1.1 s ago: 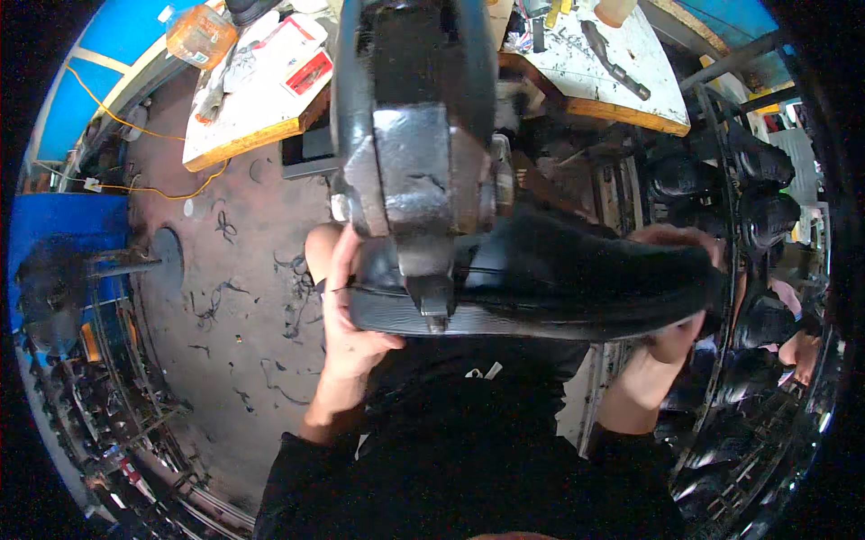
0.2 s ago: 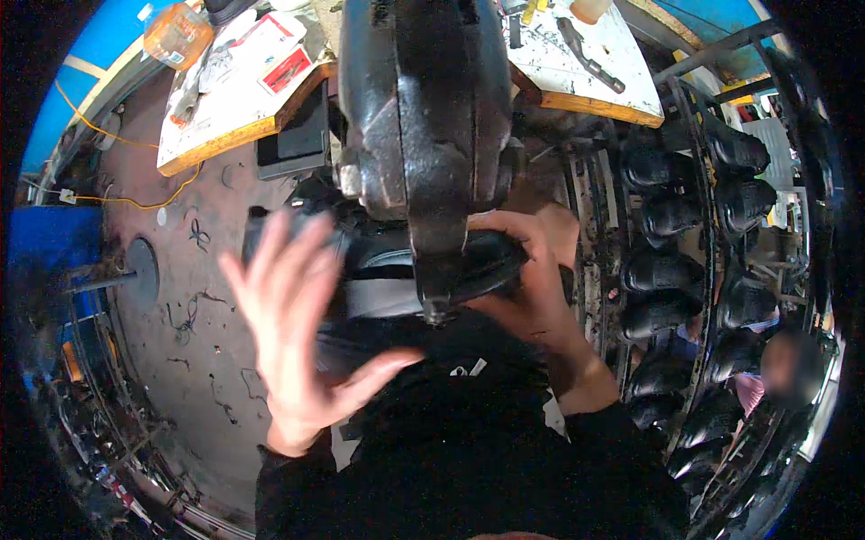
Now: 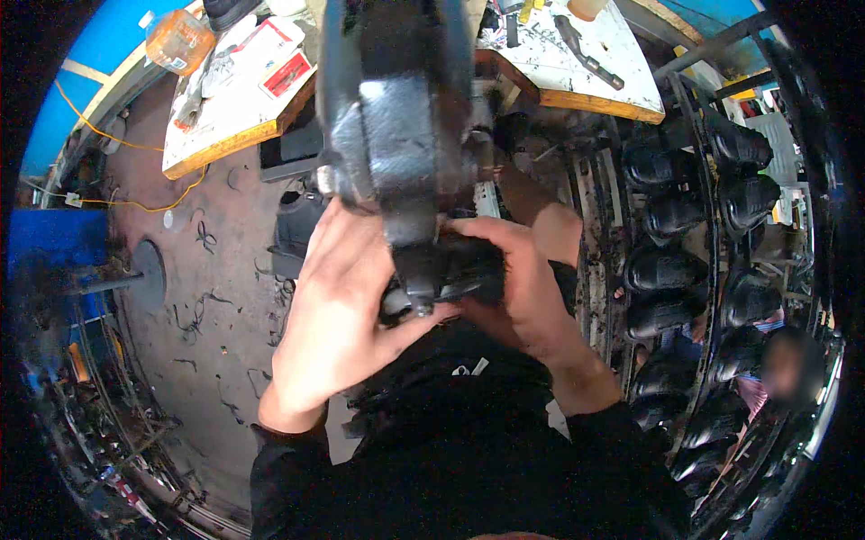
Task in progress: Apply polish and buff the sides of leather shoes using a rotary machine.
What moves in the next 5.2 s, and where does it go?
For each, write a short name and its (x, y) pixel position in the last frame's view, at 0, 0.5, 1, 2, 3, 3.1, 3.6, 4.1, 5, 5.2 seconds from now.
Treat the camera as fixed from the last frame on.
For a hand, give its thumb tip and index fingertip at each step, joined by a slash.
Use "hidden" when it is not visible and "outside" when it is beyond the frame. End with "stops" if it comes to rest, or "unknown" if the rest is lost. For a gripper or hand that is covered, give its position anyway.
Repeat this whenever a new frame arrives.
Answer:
black leather shoe: (439, 267) (433, 282) (497, 263) (399, 267) (447, 290) (449, 289) (486, 275) (499, 272) (754, 436) (810, 410)
black rubber trimming strip: hidden hidden hidden hidden hidden hidden hidden hidden (506, 378) (555, 368)
left hand: (436, 310)/(426, 237) (440, 326)/(409, 259) (422, 319)/(383, 256) (280, 306)/(271, 261) (436, 345)/(391, 248) (438, 345)/(394, 249) (444, 341)/(425, 290) (444, 330)/(418, 281) (532, 355)/(527, 373) (569, 354)/(564, 374)
right hand: (439, 308)/(459, 226) (427, 297)/(430, 213) (565, 261)/(575, 185) (510, 315)/(525, 211) (477, 317)/(479, 253) (493, 316)/(493, 256) (550, 305)/(561, 246) (576, 287)/(590, 230) (705, 521)/outside unknown

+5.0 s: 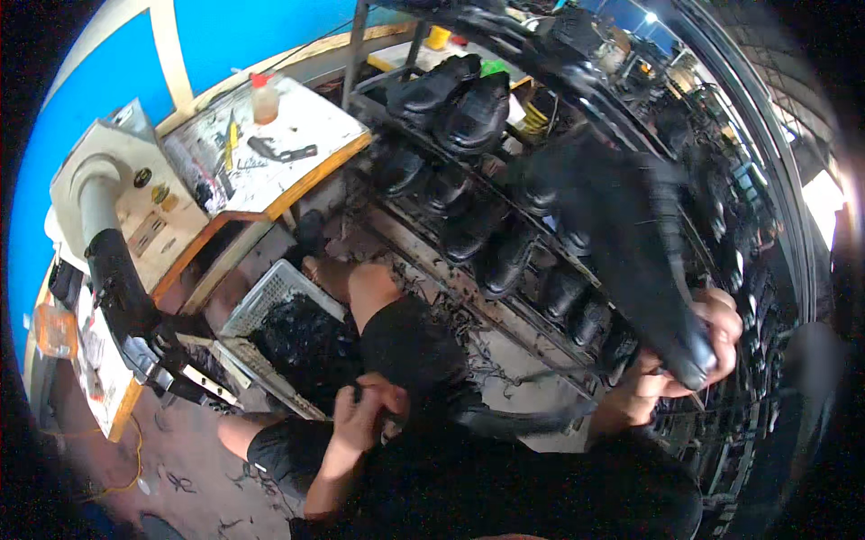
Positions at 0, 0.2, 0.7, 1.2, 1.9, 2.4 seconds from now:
black leather shoe: (624, 243) (678, 156) (622, 104) (622, 104) hidden hidden
black leather shoe: hidden hidden (698, 176) (697, 185) (387, 326) (317, 330)
black rubber trimming strip: (376, 409) (398, 375) (240, 370) hidden hidden hidden
left hand: (373, 381)/(392, 394) (393, 359)/(414, 373) (213, 401)/(220, 379) (305, 370)/(307, 361) (332, 392)/(292, 347) (307, 417)/(228, 384)
right hand: (643, 346)/(712, 320) (661, 205)/(704, 182) (686, 218)/(705, 184) (688, 206)/(699, 178) (491, 301)/(485, 261) (403, 259)/(387, 226)

